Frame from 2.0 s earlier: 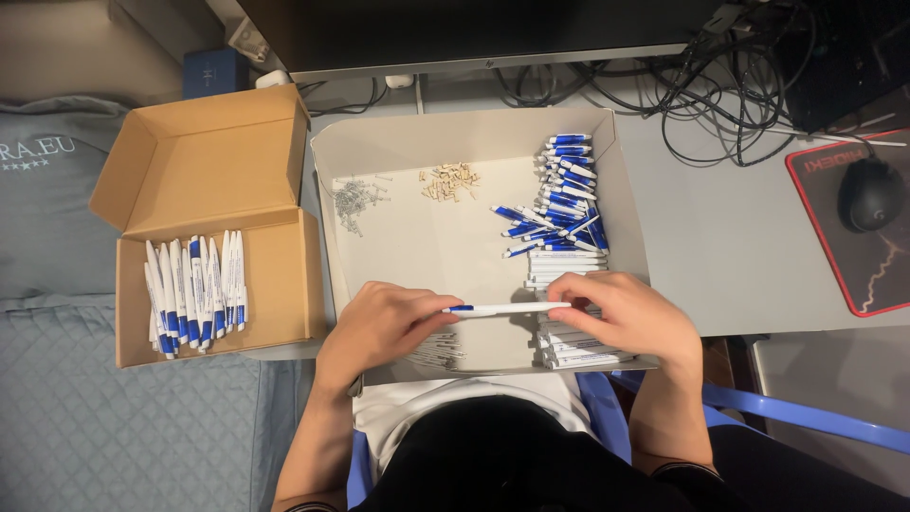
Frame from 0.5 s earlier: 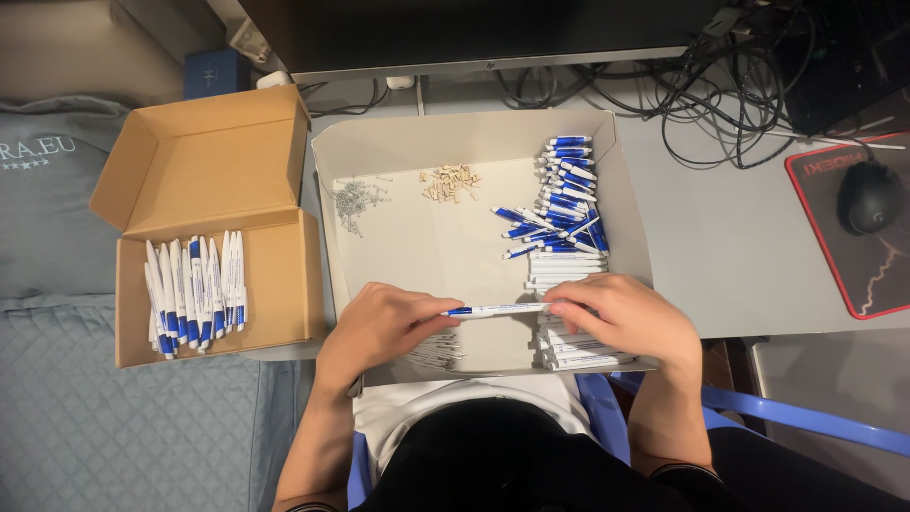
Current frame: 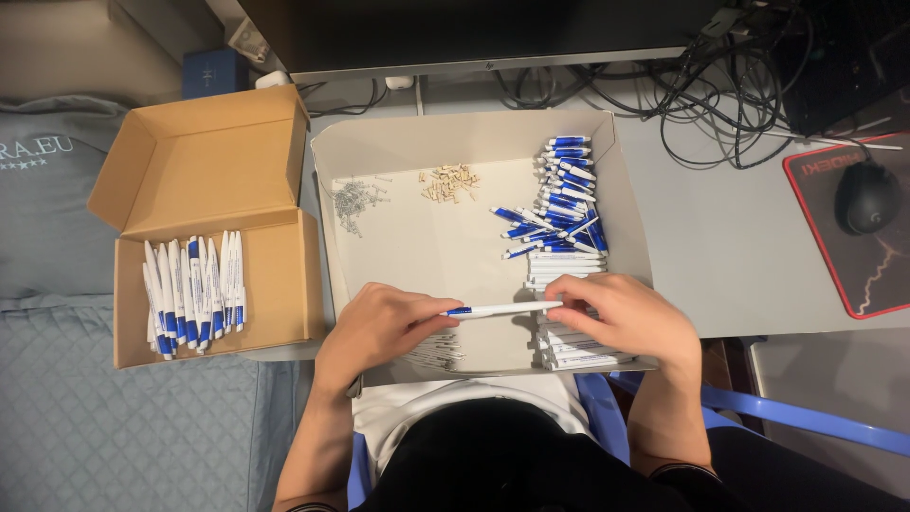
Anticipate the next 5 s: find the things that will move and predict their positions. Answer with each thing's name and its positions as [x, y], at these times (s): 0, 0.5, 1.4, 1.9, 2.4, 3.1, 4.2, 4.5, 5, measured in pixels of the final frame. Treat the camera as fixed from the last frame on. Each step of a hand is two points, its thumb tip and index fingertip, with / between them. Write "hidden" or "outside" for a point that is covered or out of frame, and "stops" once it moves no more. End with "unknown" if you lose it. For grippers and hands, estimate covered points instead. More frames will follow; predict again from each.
white pen barrel: [518, 307] [519, 308] [518, 311] [518, 313] [516, 315] [522, 311] [534, 301] [545, 295] [541, 301]
blue pen top with white clip: [456, 311] [458, 312] [460, 314] [460, 316] [460, 317] [463, 313] [451, 304] [426, 290] [394, 198]
left hand: [454, 320]/[461, 313] [455, 321]/[464, 314] [454, 323]/[465, 314] [454, 324]/[467, 316] [455, 325]/[470, 315] [457, 322]/[473, 309] [449, 316]/[461, 300] [419, 300]/[431, 284] [392, 208]/[390, 193]

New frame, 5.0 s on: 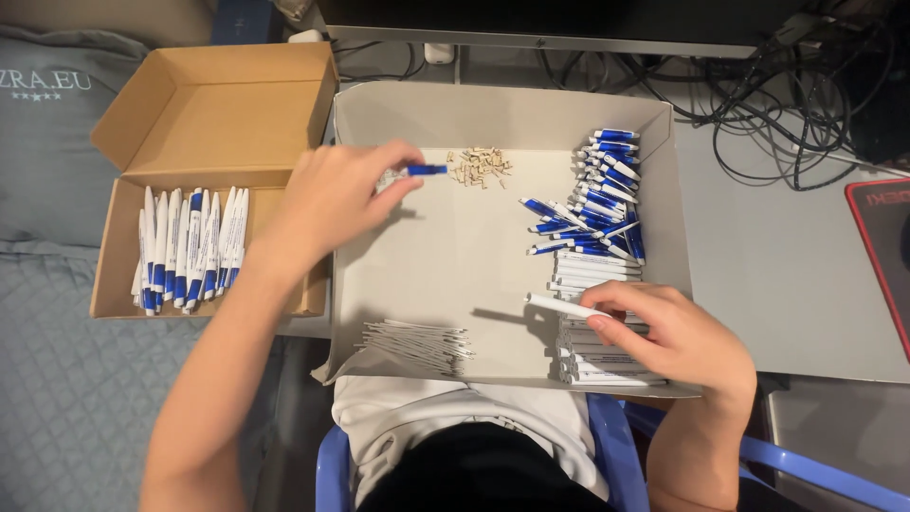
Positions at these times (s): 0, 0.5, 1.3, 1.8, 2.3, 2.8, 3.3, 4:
blue pen top with white clip: [418, 171] [465, 149] [601, 165] hidden hidden hidden hidden hidden
thin white ink refill: hidden hidden hidden hidden hidden hidden [530, 316] [450, 318]
left hand: [415, 181]/[415, 165] [449, 148]/[448, 148] [596, 166]/[586, 162] [626, 161]/[628, 149] [549, 207]/[553, 206] [502, 289]/[491, 308] [473, 309]/[466, 337] [376, 292]/[362, 329]
right hand: [594, 322]/[582, 312] [598, 318]/[577, 316] [591, 328]/[581, 322] [591, 328]/[582, 323] [594, 312]/[589, 308] [590, 319]/[575, 307] [591, 322]/[563, 316] [594, 319]/[579, 311]

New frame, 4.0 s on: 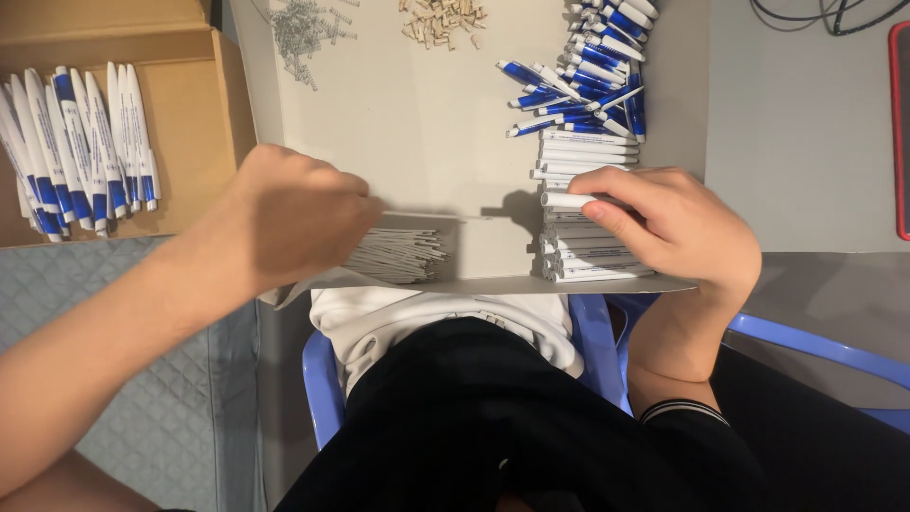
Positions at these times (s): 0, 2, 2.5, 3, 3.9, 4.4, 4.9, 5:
white pen barrel: [572, 201] [599, 203] [598, 274] hidden hidden hidden hidden hidden
white and blue ballpoint pen: hidden hidden hidden hidden [153, 106] [389, 239] [465, 180] [479, 173]
right hand: [593, 206]/[575, 197] [622, 208]/[608, 191] [627, 284]/[601, 267] [620, 293]/[603, 274] [588, 215]/[586, 216] [567, 280]/[563, 243] [568, 195]/[550, 146] [545, 194]/[533, 174]

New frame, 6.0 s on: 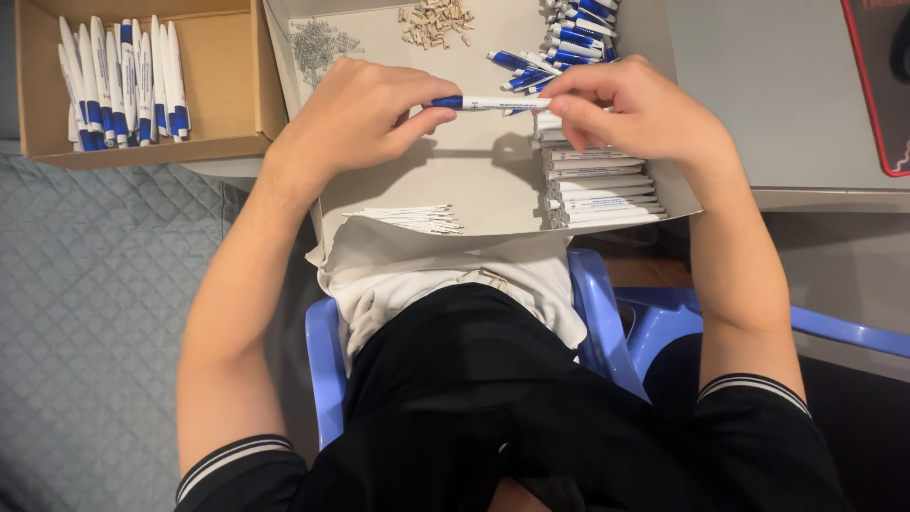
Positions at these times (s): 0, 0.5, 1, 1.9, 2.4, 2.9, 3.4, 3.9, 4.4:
left hand: [447, 107]/[451, 110] [450, 114]/[457, 103] [446, 122]/[460, 98] [423, 115]/[431, 102] [419, 124]/[430, 105] [430, 146]/[442, 116] [435, 115]/[450, 100] [436, 105]/[454, 93] [433, 114]/[442, 107]
right hand: [555, 106]/[546, 116] [555, 95]/[562, 123] [560, 100]/[549, 119] [556, 106]/[556, 135] [561, 98]/[569, 135] [551, 100]/[554, 139] [552, 98]/[531, 125] [552, 90]/[542, 117] [556, 95]/[551, 128]

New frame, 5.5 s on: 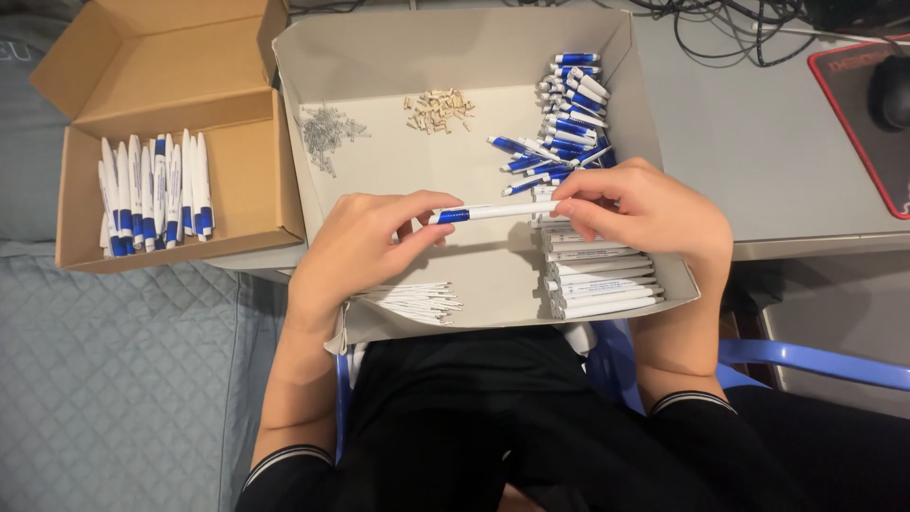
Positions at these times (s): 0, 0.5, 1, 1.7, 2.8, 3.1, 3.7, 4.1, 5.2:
white and blue ballpoint pen: [499, 210] [502, 213] [497, 216] [497, 219] [512, 213] [509, 214] [509, 215] [511, 216] [542, 164]
brown cardboard box with open lid: [171, 135] [171, 135] [171, 135] [171, 135] [177, 247] [165, 223] [133, 237] [127, 250] [113, 181]
left hand: [444, 228]/[461, 207] [443, 224]/[460, 215] [448, 227]/[460, 218] [445, 231]/[457, 223] [186, 197]/[181, 207] [179, 195]/[157, 208] [195, 239]/[203, 247] [189, 257]/[191, 271] [219, 224]/[208, 190]
right hand: [570, 205]/[558, 221] [567, 203]/[556, 223] [567, 205]/[554, 225] [562, 215]/[558, 225] [574, 206]/[564, 212] [572, 206]/[565, 214] [572, 208]/[565, 213] [574, 208]/[564, 211] [604, 170]/[597, 183]

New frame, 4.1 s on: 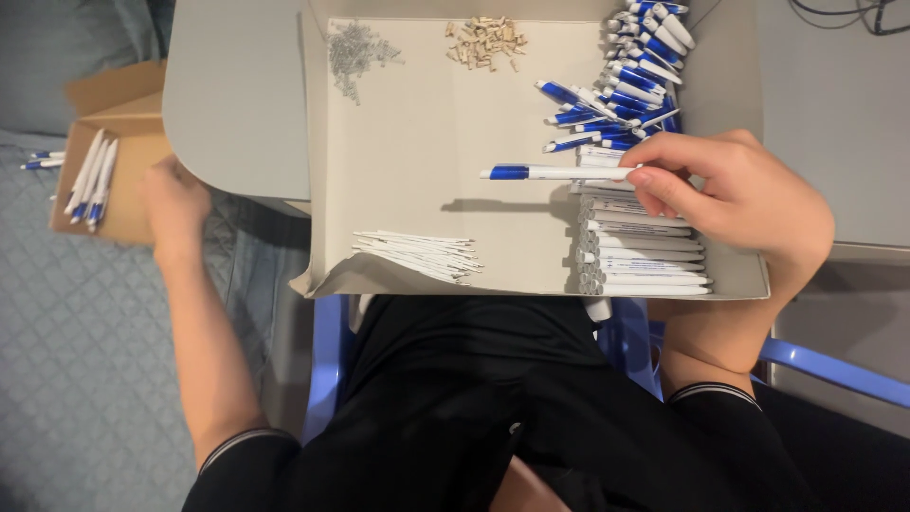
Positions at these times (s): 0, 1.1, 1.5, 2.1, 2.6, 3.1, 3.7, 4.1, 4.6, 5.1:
white and blue ballpoint pen: [563, 174] [609, 117] [594, 123] [587, 130] [581, 142] [599, 125] [593, 120] [588, 125] [581, 127] [573, 128]
brown cardboard box with open lid: [121, 156] [101, 62] [171, 67] [180, 98] [203, 94] stops
left hand: [189, 174]/[192, 189] [228, 138]/[217, 95] [283, 136]/[253, 37] [297, 105]/[333, 98] [443, 113]/[449, 47] [507, 118]/[510, 116] [510, 113]/[511, 111] [510, 117]/[514, 116] [510, 123]/[512, 117] [523, 129]/[514, 111]
right hand: [641, 174]/[627, 176] [685, 133]/[671, 148] [671, 137]/[659, 145] [666, 137]/[652, 147] [667, 144]/[654, 149] [653, 135]/[651, 127] [615, 148]/[613, 120] [603, 144]/[607, 126] [587, 145]/[588, 120] [588, 136]/[570, 127]

